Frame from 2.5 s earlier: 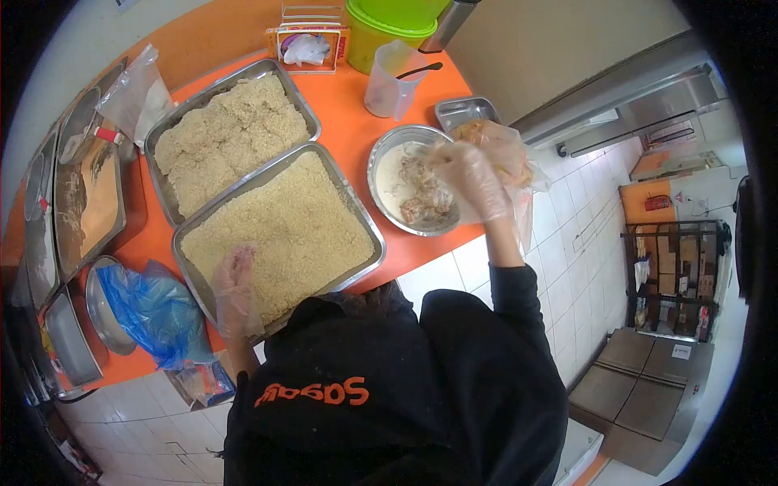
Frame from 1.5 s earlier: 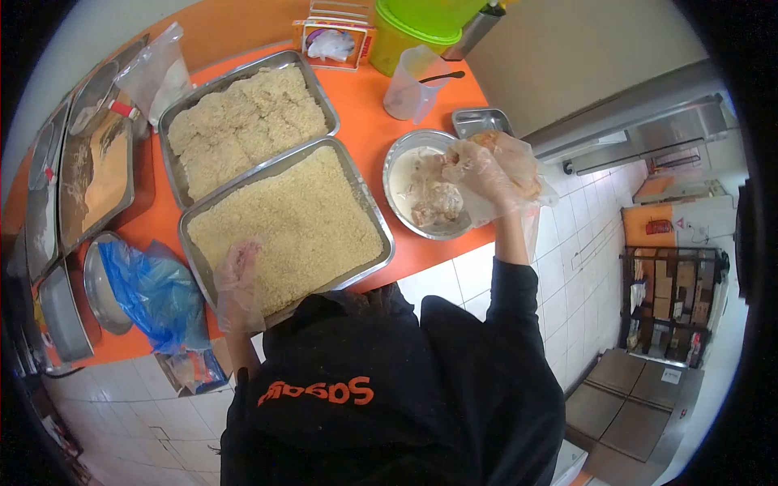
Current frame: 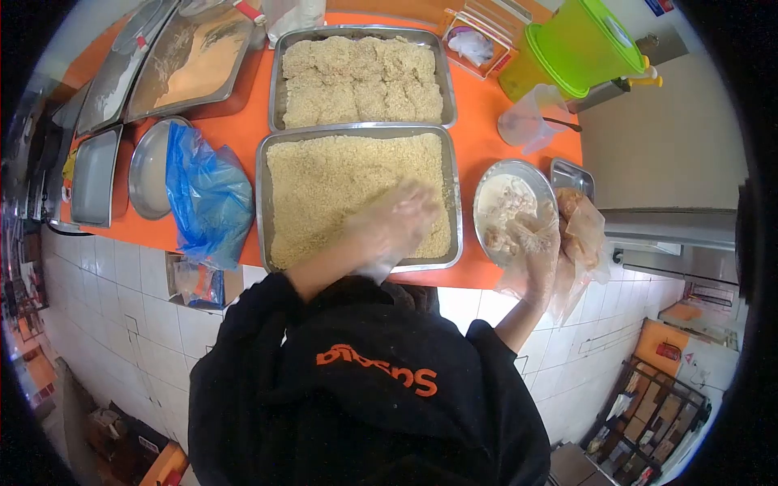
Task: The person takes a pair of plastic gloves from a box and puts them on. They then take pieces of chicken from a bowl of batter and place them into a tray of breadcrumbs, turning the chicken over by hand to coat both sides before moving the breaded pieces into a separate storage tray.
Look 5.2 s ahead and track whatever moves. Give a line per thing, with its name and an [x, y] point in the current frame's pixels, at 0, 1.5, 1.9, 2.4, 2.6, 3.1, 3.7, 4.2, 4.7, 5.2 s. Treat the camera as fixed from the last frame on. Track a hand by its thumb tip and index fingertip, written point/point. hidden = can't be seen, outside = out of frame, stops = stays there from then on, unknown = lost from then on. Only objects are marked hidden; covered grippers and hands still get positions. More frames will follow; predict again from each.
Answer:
chicken piece: hidden hidden hidden [387, 176] [366, 204] hidden hidden hidden [379, 212] [409, 160]
left hand: [411, 230]/[428, 208] [395, 192]/[388, 158] [408, 208]/[401, 163] [390, 191]/[391, 153] [336, 204]/[330, 170] [361, 192]/[364, 160] [408, 191]/[406, 181] [414, 208]/[421, 173] [365, 198]/[356, 176] [389, 176]/[409, 153]
right hand: [513, 229]/[540, 202] [527, 210]/[553, 191] [516, 206]/[541, 185] [523, 212]/[539, 191] [526, 210]/[542, 191] [526, 208]/[545, 189] [529, 211]/[549, 191] [530, 211]/[550, 191] [529, 214]/[546, 197] [530, 214]/[542, 200]

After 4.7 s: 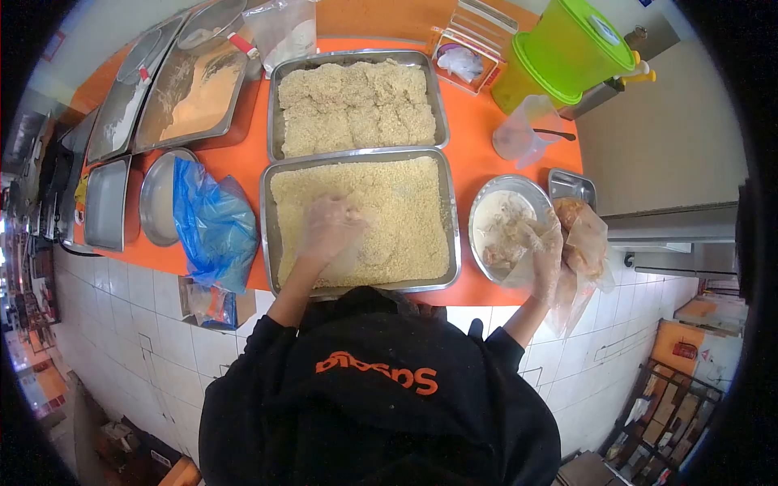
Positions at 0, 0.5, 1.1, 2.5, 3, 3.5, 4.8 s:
chicken piece: [376, 237] [393, 188] [424, 45] [416, 80] stops
chicken piece: hidden hidden hidden [521, 232] [497, 232] [519, 241] [476, 233]
left hand: [362, 224]/[353, 202] [379, 204]/[397, 181] [428, 40]/[427, 20] [339, 228]/[344, 219] [356, 226]/[361, 216] [345, 225]/[349, 217] [330, 225]/[332, 218]
right hand: [526, 229]/[542, 210] [526, 230]/[538, 214] [538, 234]/[556, 218] [534, 229]/[533, 226] [500, 225]/[499, 225] [544, 233]/[546, 236] [475, 235]/[484, 235]

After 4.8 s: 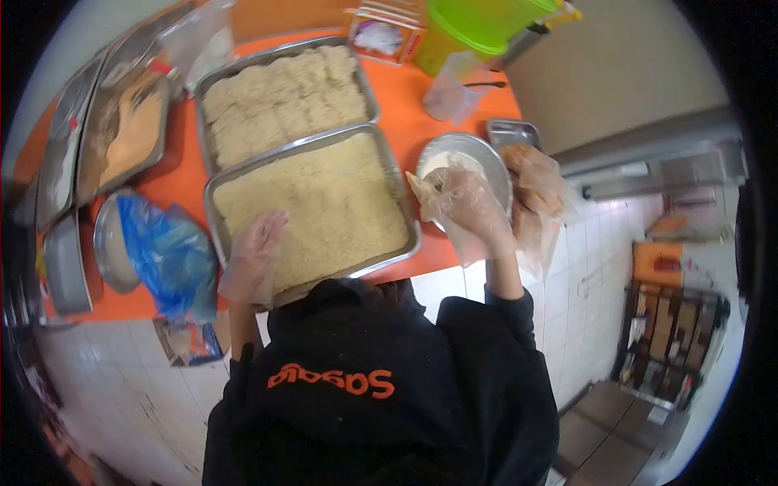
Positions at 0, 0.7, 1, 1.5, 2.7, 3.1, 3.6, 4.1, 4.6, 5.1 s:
chicken piece: [427, 194] [288, 212] [288, 212] hidden hidden hidden [297, 209] [307, 208] [307, 208] hidden
left hand: [281, 223]/[282, 216] [333, 292]/[335, 274] [350, 271]/[356, 241] [354, 197]/[358, 179] [264, 218]/[262, 200] [297, 205]/[292, 180] [305, 212]/[290, 201] [279, 255]/[271, 234] [281, 191]/[283, 167] [366, 185]/[352, 152]
right hand: [426, 195]/[435, 194] [391, 183]/[412, 140] [438, 188]/[460, 156] [461, 179]/[478, 153] [486, 177]/[493, 155] [475, 175]/[489, 150] [476, 175]/[490, 149] [479, 180]/[493, 155] [480, 182]/[492, 159] [471, 179]/[480, 153]

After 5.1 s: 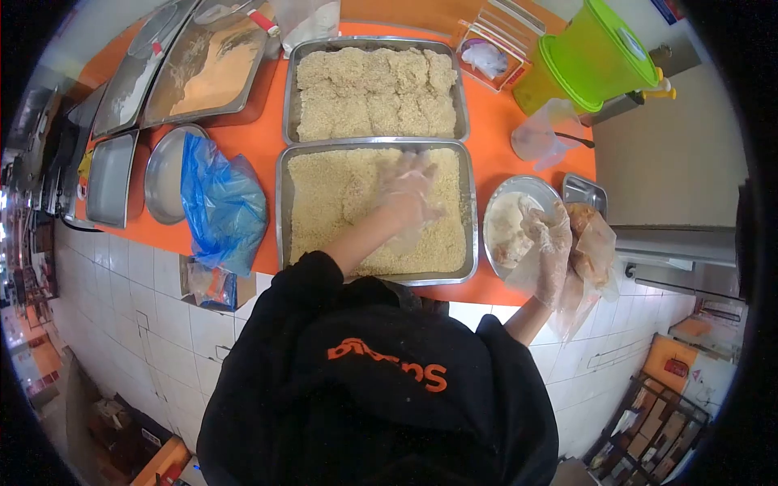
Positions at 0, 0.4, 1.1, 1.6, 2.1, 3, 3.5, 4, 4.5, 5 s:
chicken piece: hidden hidden hidden [387, 213] [423, 177] [441, 108] stops
chicken piece: hidden hidden hidden hidden hidden hidden [524, 244] [544, 251] [529, 236] [524, 241]
left hand: [437, 201]/[433, 165] [382, 158]/[385, 154] [415, 224]/[423, 197] [373, 213]/[356, 194] [430, 181]/[432, 147] [437, 77]/[441, 62] [358, 197]/[361, 190] stops
right hand: [536, 229]/[552, 206] [547, 242]/[562, 224] [539, 228]/[556, 206] [519, 220]/[537, 201] [526, 233]/[539, 214] [556, 261]/[566, 248] [534, 240]/[529, 236] [562, 248]/[563, 244] [556, 233]/[554, 226] [544, 237]/[541, 235]

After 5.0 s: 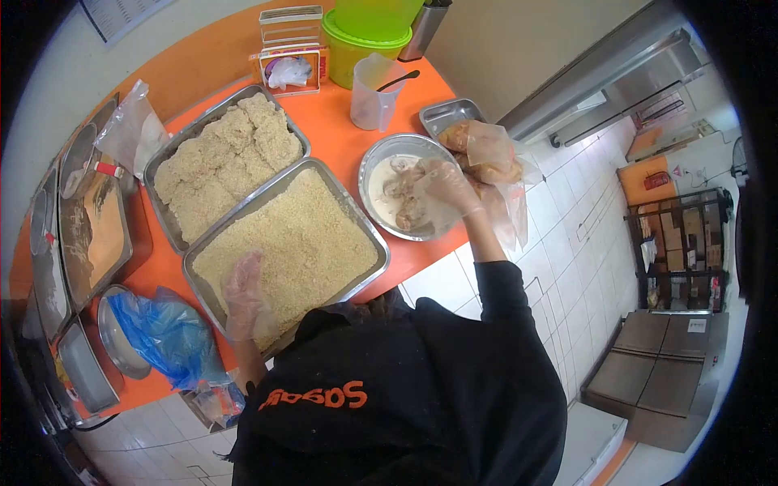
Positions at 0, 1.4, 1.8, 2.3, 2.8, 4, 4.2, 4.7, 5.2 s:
chicken piece: [416, 194] [325, 207] [287, 252] [287, 252] [287, 252] [287, 252] [287, 252] [278, 247] [266, 241]
left hand: [255, 266]/[256, 255] [228, 298]/[226, 289] [227, 323]/[225, 313] [324, 285]/[324, 263] [328, 231]/[325, 211] [256, 280]/[246, 276] [255, 260]/[245, 247] [305, 243]/[278, 219] [264, 248]/[246, 223]
right hand: [427, 180]/[424, 179] [296, 217]/[300, 214] [316, 207]/[332, 207] [414, 190]/[412, 188] [439, 176]/[433, 177] [436, 171]/[434, 166] [429, 166]/[425, 163] [424, 170]/[420, 172] [432, 164]/[428, 164]

